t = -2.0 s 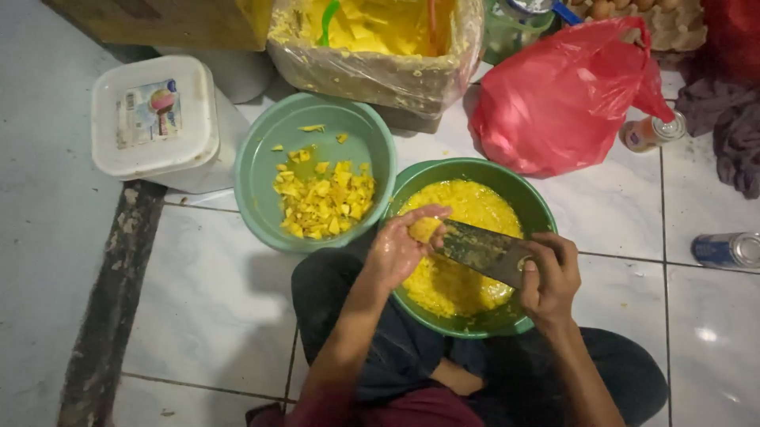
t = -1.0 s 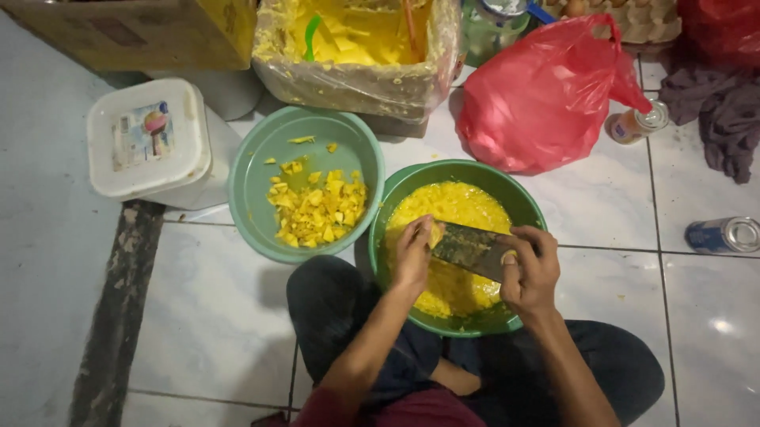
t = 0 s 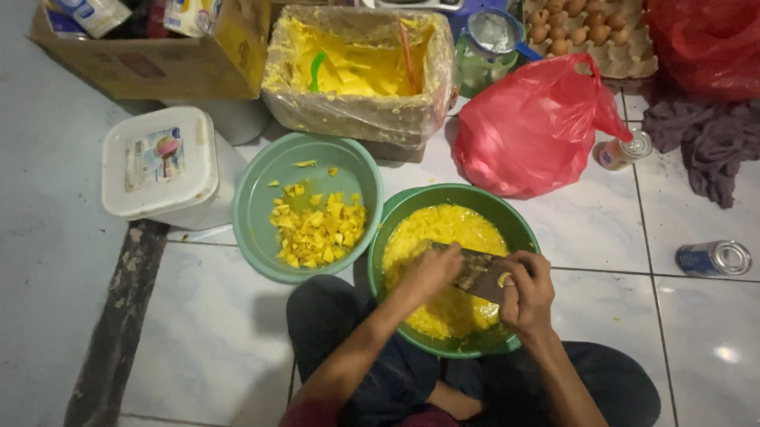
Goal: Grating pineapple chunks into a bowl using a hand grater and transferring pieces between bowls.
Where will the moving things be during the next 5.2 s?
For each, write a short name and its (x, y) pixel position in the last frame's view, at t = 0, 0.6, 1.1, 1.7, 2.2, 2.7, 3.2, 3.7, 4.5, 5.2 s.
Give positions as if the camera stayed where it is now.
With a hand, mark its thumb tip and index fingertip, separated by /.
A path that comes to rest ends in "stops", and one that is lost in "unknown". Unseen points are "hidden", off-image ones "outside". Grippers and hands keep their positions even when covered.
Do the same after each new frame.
yellow pineapple chunk: (452, 260) (465, 265) (432, 263) (465, 261) (438, 258) (440, 259) (444, 258) (451, 262) (451, 261) (458, 265)
left hand: (457, 265)/(457, 262) (470, 273)/(470, 261) (430, 230)/(435, 257) (465, 246)/(466, 267) (437, 253)/(440, 251) (434, 249)/(436, 251) (447, 261)/(443, 253) (447, 263)/(445, 259) (453, 264)/(453, 254) (462, 271)/(460, 266)

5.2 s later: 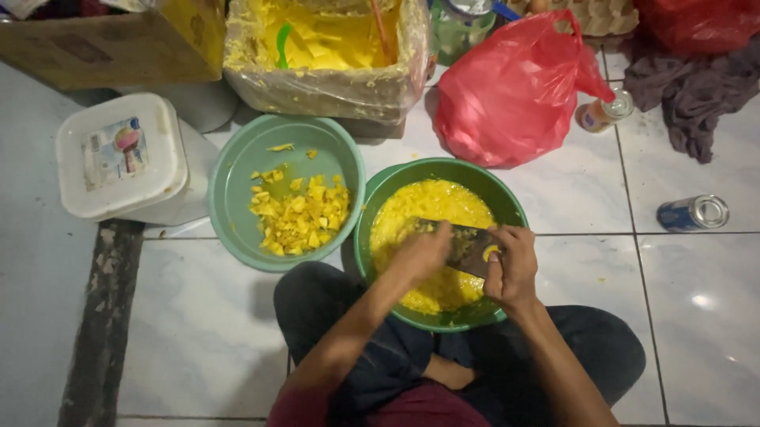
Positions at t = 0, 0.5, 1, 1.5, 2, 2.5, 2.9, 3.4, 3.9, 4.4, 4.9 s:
yellow pineapple chunk: (443, 242) (440, 246) (427, 239) (425, 232) (434, 234) (448, 238) (470, 244) (459, 251) (450, 249) (449, 246) (430, 239)
left hand: (447, 248)/(445, 243) (441, 250)/(440, 241) (427, 239)/(425, 234) (415, 229)/(416, 218) (437, 237)/(428, 225) (449, 241)/(445, 240) (464, 243)/(470, 239) (461, 256)/(461, 239) (452, 248)/(447, 243) (443, 248)/(447, 239) (424, 243)/(427, 230)
right hand: (496, 251)/(488, 231) (500, 252)/(494, 232) (500, 251)/(495, 232) (491, 263)/(491, 244) (492, 265)/(487, 245) (494, 255)/(493, 234) (496, 258)/(496, 235) (502, 259)/(501, 239) (498, 259)/(497, 239) stops

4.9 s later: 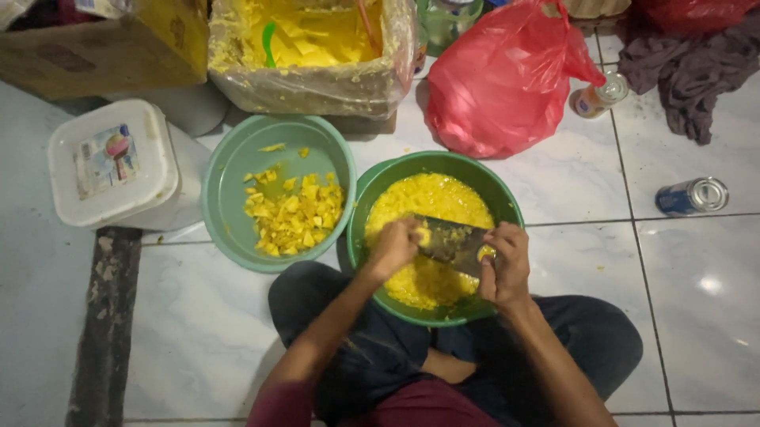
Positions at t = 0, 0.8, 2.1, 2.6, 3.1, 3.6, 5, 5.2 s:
flat metal hand grater: (455, 244) (448, 244) (445, 248) (438, 247) (440, 247) (439, 248) (453, 251) (451, 253)
yellow pineapple chunk: (423, 236) (443, 284) (426, 237) (394, 223) (397, 219) (394, 234) (439, 220) (431, 225)
left hand: (417, 240)/(419, 227) (439, 278)/(449, 273) (423, 240)/(422, 230) (394, 226)/(392, 222) (398, 223)/(395, 220) (395, 239)/(390, 235) (444, 222)/(440, 211) (432, 228)/(430, 216)
right hand: (484, 256)/(484, 237) (492, 264)/(491, 235) (476, 267)/(476, 239) (472, 265)/(470, 240) (473, 265)/(470, 241) (473, 265)/(472, 242) (470, 296)/(484, 245) (471, 293)/(485, 244)

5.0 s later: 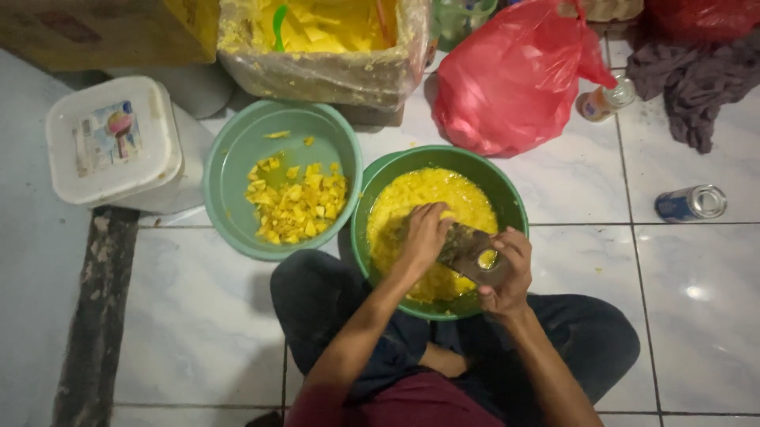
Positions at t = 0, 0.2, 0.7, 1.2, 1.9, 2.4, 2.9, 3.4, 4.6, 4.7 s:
yellow pineapple chunk: (446, 217) (439, 222) (442, 244) (428, 250) (446, 250) (438, 249) (418, 233) (419, 232) (433, 235) (448, 245)
left hand: (451, 220)/(448, 208) (440, 225)/(438, 213) (439, 245)/(444, 239) (427, 249)/(428, 248) (451, 255)/(451, 235) (440, 256)/(441, 243) (427, 238)/(422, 234) (421, 230)/(421, 225) (431, 243)/(431, 221) (441, 250)/(448, 233)
right hand: (479, 294)/(495, 244) (481, 291)/(495, 242) (476, 295)/(494, 246) (474, 291)/(484, 246) (471, 287)/(481, 244) (474, 291)/(484, 248) (477, 289)/(488, 248) (473, 292)/(487, 251) (470, 286)/(487, 254) (468, 292)/(485, 256)

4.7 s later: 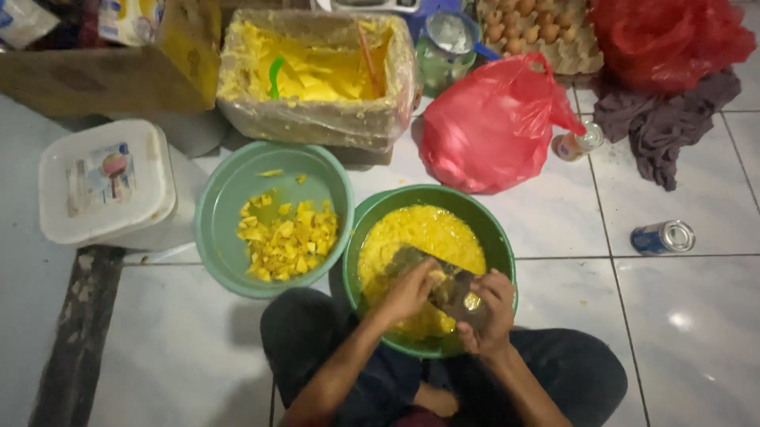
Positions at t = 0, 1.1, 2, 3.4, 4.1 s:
yellow pineapple chunk: (436, 276) (426, 270) (426, 268) (421, 283) (423, 277)
left hand: (430, 281)/(436, 264) (427, 266)/(429, 262) (426, 267)/(430, 256) (419, 279)/(421, 278) (422, 285)/(421, 269)
right hand: (457, 321)/(471, 286) (449, 316)/(472, 273) (451, 308)/(474, 273) (439, 350)/(465, 307) (515, 299)/(514, 283)

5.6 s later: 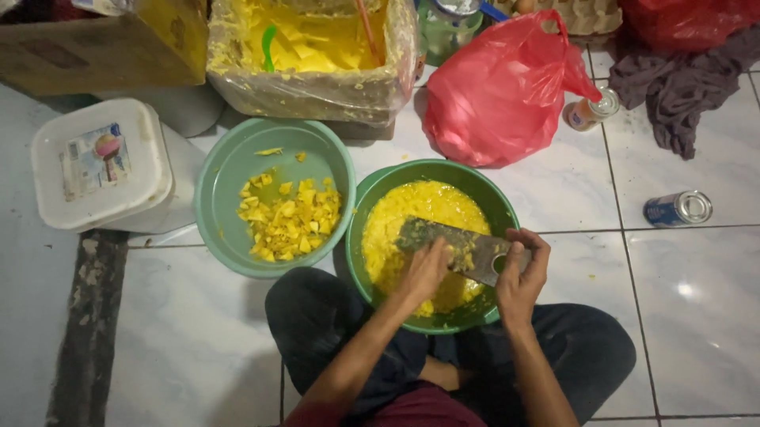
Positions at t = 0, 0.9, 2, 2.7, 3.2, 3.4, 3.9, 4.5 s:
yellow pineapple chunk: (445, 251) (470, 236) (430, 248) (428, 244) (418, 247) stops
left hand: (448, 259)/(444, 243) (466, 234)/(476, 227) (426, 251)/(425, 244) (423, 246)/(424, 237) (412, 249)/(411, 254) (407, 242)/(409, 245) (415, 248)/(412, 240) (416, 248)/(417, 241)

